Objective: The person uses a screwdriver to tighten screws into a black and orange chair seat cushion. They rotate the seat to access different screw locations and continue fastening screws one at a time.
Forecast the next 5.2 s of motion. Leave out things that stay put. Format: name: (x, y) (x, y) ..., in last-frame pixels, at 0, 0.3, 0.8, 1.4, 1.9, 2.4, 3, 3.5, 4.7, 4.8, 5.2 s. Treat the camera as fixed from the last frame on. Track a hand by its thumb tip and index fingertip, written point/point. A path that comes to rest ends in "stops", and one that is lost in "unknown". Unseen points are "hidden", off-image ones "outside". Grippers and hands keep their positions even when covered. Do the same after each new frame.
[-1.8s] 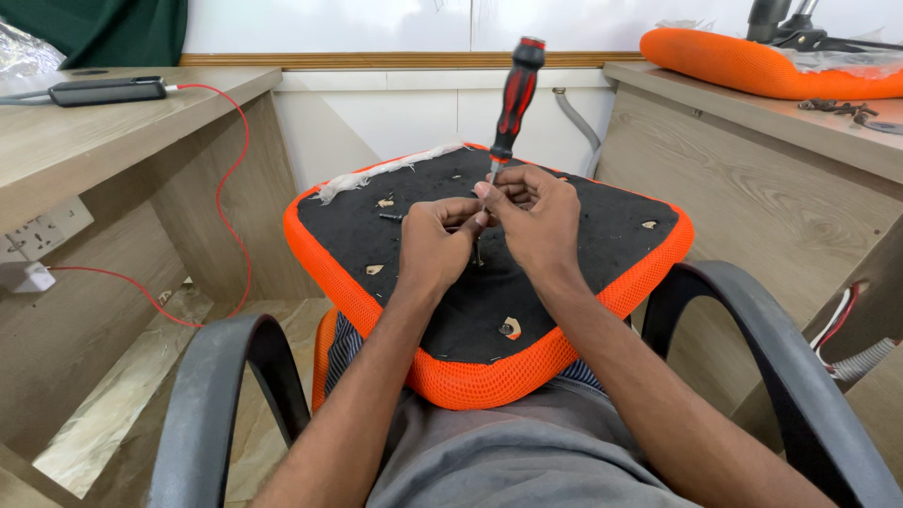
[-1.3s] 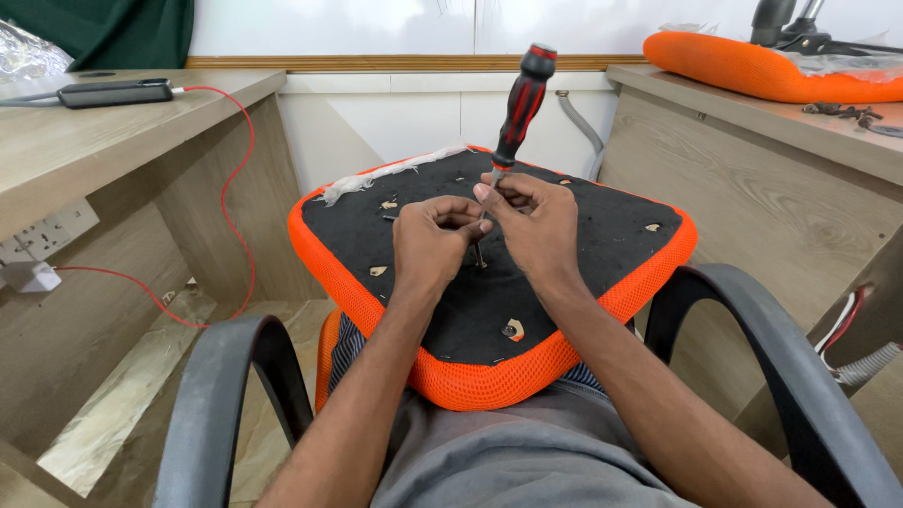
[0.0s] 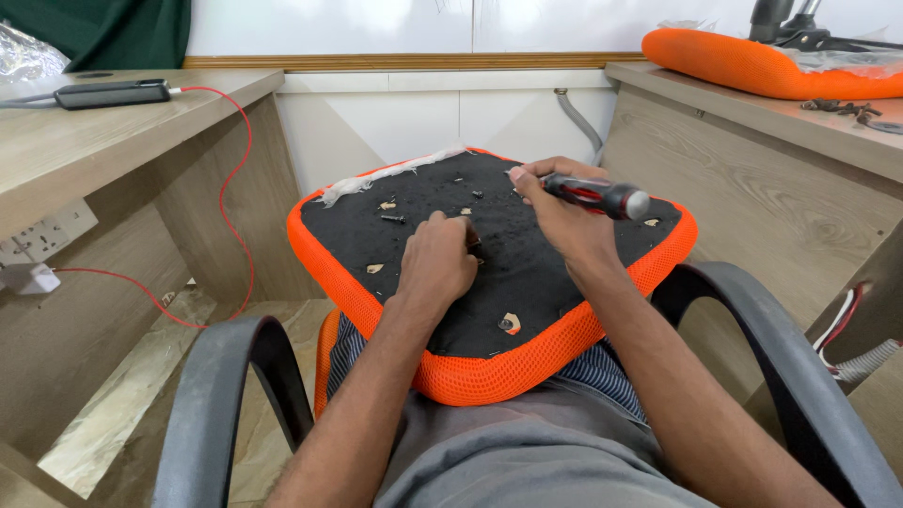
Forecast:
red and black screwdriver: (576, 190) (589, 199) (619, 199) (622, 198) (620, 205) (624, 206) (607, 149) (520, 173) (500, 180) (501, 180) (494, 186)
metal screw: (476, 246) (468, 242) (462, 240) (454, 237) (402, 241) stops
metal screw: (504, 325) (504, 325) (504, 325) (504, 325) (504, 325) (504, 325) (504, 325) (504, 325) (500, 307) stops
left hand: (466, 259)/(468, 241) (452, 254)/(454, 247) (394, 259)/(400, 241) (454, 245)/(450, 239) (407, 272)/(364, 253) (402, 256)/(365, 250) (417, 245)/(428, 236) (489, 274)/(488, 266) (497, 279)/(502, 281) (498, 280)/(500, 283) (496, 288)/(490, 286)
right hand: (513, 170)/(518, 176) (549, 176)/(547, 185) (619, 208)/(621, 208) (634, 213)/(633, 204) (636, 215)/(632, 207) (638, 220)/(644, 205) (572, 154)/(585, 182) (478, 195)/(504, 245) (464, 216)/(485, 257) (465, 216)/(485, 254) (497, 159)/(480, 172)

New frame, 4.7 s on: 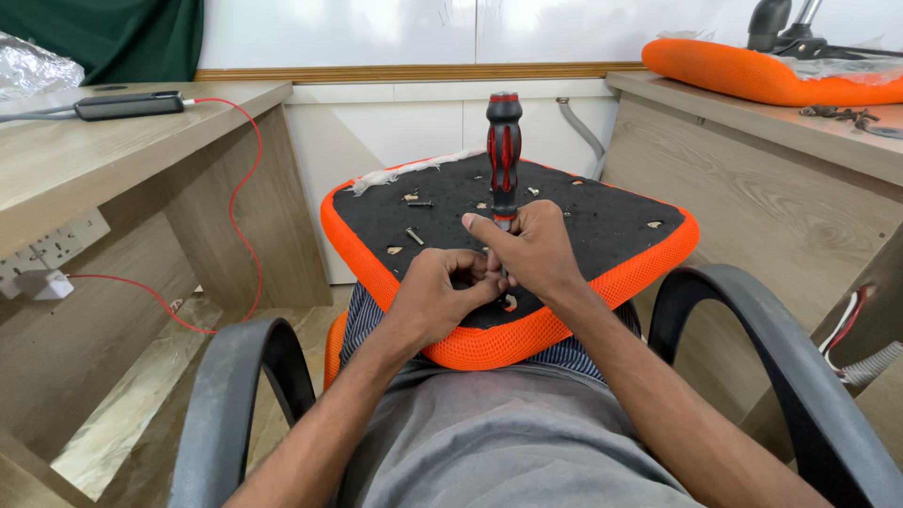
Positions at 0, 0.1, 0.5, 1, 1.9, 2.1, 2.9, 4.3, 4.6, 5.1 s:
red and black screwdriver: (504, 183) (505, 183) (498, 189) (511, 193) (520, 208) (522, 210) (515, 196) (500, 188) stops
right hand: (469, 218)/(490, 259) (470, 219)/(489, 255) (501, 163)/(485, 176) (539, 163)/(490, 181) (539, 205)/(508, 199) (543, 208)/(504, 202) (535, 184)/(495, 187) (522, 178)/(482, 176) (513, 181)/(479, 174) (523, 183)/(486, 175)

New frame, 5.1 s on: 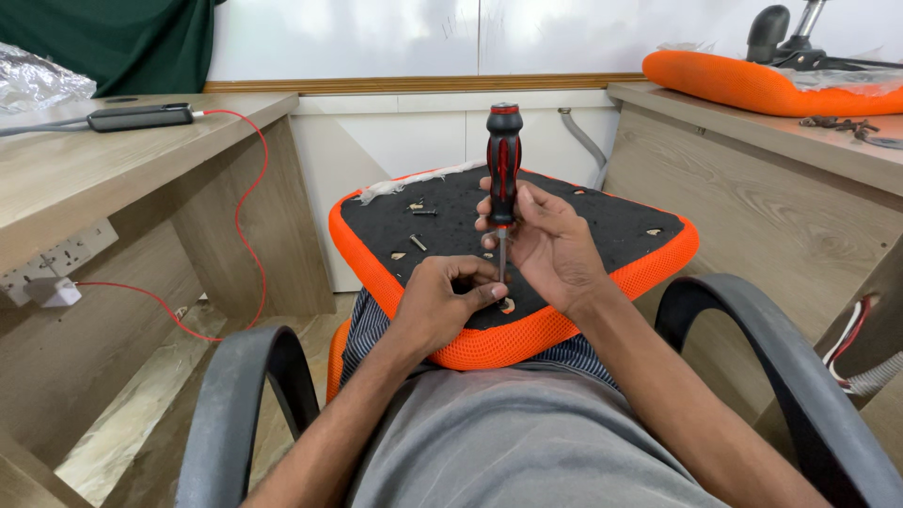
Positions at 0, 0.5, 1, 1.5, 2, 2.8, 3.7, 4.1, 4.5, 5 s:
left hand: (503, 291)/(502, 284) (502, 291)/(501, 284) (502, 268)/(513, 264) (512, 273)/(510, 265) (509, 275)/(513, 262) (510, 275)/(510, 268) (510, 277)/(515, 269) (508, 277)/(512, 269) (513, 281)/(507, 277) (509, 281)/(510, 278)

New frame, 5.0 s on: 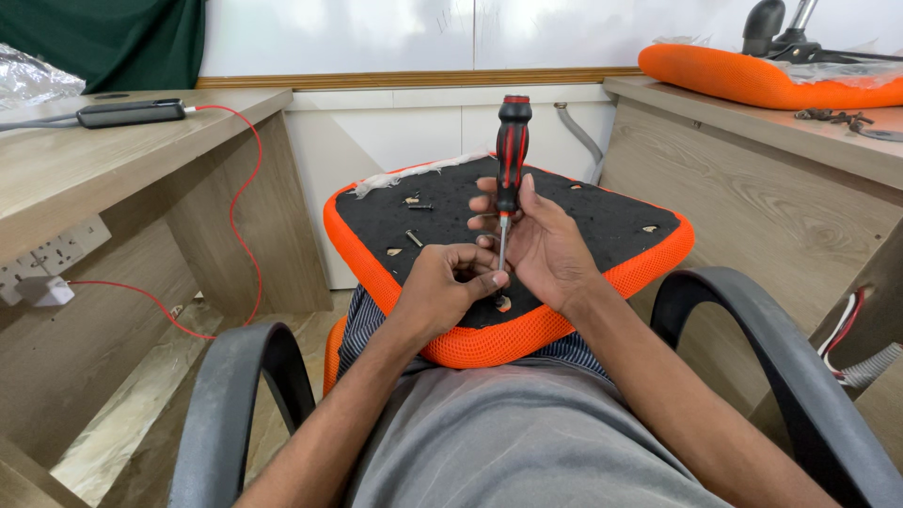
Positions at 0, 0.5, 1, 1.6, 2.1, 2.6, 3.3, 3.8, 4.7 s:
right hand: (529, 183)/(488, 186) (514, 192)/(482, 191) (518, 190)/(483, 189) (511, 194)/(481, 188) (513, 193)/(480, 188) (521, 188)/(483, 183) (514, 193)/(480, 182) (525, 180)/(493, 190) (509, 197)/(481, 189)

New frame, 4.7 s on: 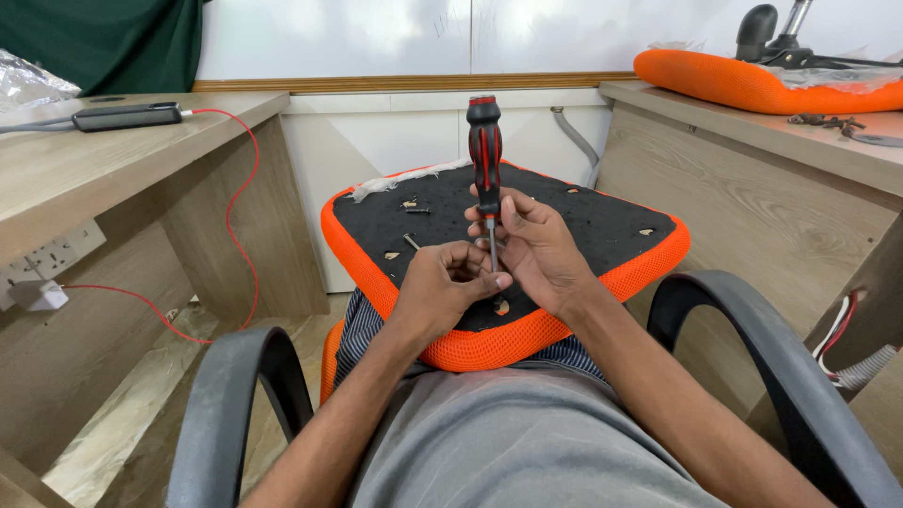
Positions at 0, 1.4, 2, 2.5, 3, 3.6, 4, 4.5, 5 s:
right hand: (505, 201)/(477, 192) (516, 196)/(484, 183) (524, 188)/(484, 186) (523, 190)/(484, 190) (514, 199)/(483, 191) (515, 195)/(487, 200) stops

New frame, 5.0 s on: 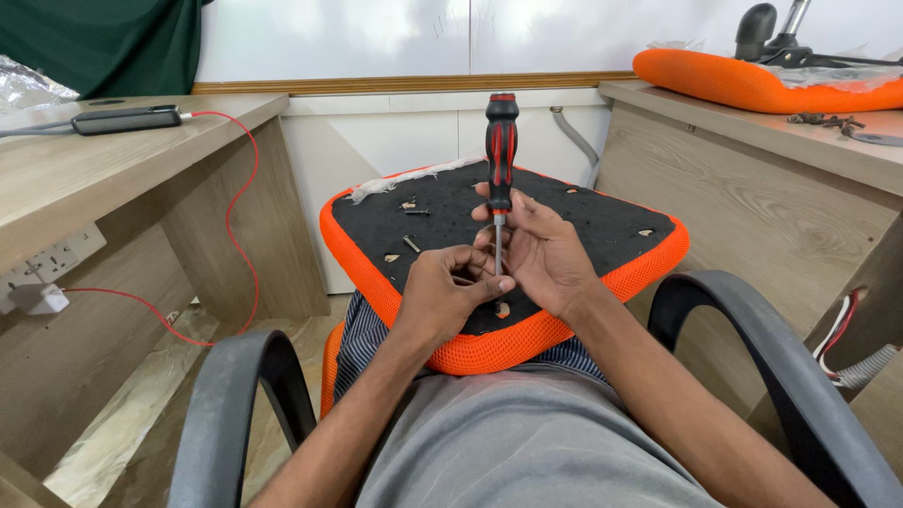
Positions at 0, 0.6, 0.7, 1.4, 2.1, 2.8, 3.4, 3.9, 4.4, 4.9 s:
red and black screwdriver: (499, 182) (504, 181) (499, 180) (498, 180) (507, 178) (506, 177) (505, 179) (511, 178) (511, 176) (526, 179)
left hand: (509, 284)/(502, 278) (504, 274)/(502, 269) (504, 275)/(501, 267) (506, 276)/(504, 269) (512, 279)/(504, 276) (506, 276)/(504, 270) (506, 276)/(507, 266) (505, 282)/(504, 267) (508, 283)/(503, 272) (506, 304)/(499, 269)
right hand: (519, 194)/(484, 190) (526, 188)/(485, 192) (516, 193)/(490, 196) (515, 194)/(485, 188) (524, 191)/(486, 189) (519, 193)/(487, 187) (519, 191)/(491, 178) (532, 182)/(486, 177) (525, 187)/(484, 183) (546, 178)/(506, 179)

